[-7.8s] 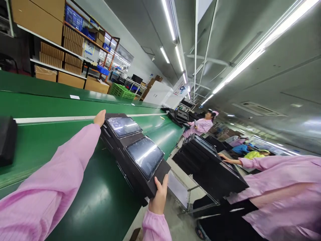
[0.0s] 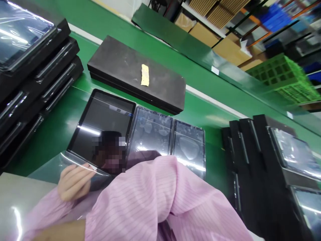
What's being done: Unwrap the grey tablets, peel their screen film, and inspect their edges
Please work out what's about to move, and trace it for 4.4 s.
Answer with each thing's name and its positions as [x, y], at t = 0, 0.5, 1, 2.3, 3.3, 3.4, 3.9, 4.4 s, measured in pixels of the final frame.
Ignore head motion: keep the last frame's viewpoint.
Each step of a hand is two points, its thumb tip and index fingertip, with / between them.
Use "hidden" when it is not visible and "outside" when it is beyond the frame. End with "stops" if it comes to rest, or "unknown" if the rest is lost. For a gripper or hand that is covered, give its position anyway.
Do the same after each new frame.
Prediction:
grey tablet in clear film: [150, 137] [150, 137] [150, 137] [150, 137] [150, 137] [150, 137] [149, 145] [157, 142]
left hand: [86, 172]/[92, 173] [90, 176]/[100, 171] unknown

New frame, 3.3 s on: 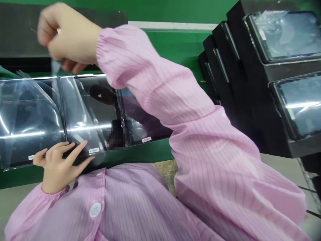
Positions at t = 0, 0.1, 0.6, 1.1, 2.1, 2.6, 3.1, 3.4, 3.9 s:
grey tablet in clear film: [91, 114] [91, 114] [90, 115] [65, 107] [24, 86] [51, 89] [54, 89] [71, 95] [62, 93]
left hand: [87, 152]/[83, 142] [86, 149]/[86, 140] [78, 151]/[75, 144] [64, 151]/outside unknown
right hand: [68, 56]/[57, 46] [84, 54]/[76, 45] [96, 65]/[115, 78] [82, 32]/[89, 15] [95, 117]/[84, 122] [98, 116]/[93, 125] [93, 115]/[92, 123] [105, 147]/[125, 158] [98, 132]/[80, 122]

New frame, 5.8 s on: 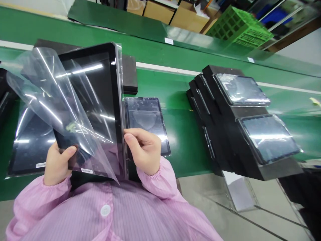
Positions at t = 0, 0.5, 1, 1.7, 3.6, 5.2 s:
grey tablet in clear film: [89, 110] [88, 107] [87, 102] [103, 131] [101, 129] [101, 129]
left hand: [76, 144]/[72, 143] [76, 145]/[69, 143] [74, 146]/[68, 145] [92, 148]/[80, 129] [74, 170]/[80, 155] [125, 150]/[130, 138]
right hand: [123, 133]/[116, 136] [120, 141]/[116, 133] [128, 138]/[118, 132] [122, 136]/[120, 124] [109, 84]/[105, 86] unknown

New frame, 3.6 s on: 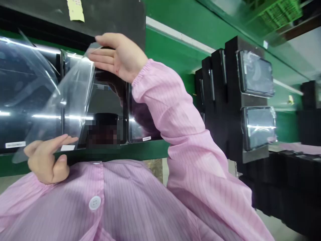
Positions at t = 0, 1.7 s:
left hand: [63, 152]/[69, 135] [123, 131]/[131, 119]

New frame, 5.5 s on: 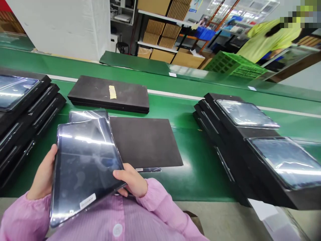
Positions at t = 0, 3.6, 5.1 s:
grey tablet in clear film: [89, 116] [161, 122] [167, 144]
grey tablet in clear film: [88, 157] [156, 122] [163, 144]
grey tablet in clear film: [85, 171] [146, 123] [148, 144]
left hand: [64, 144]/[76, 149] [133, 79]/[136, 94] [146, 91]/[150, 107]
right hand: [113, 172]/[115, 181] [164, 148]/[168, 117] [151, 171]/[172, 120]

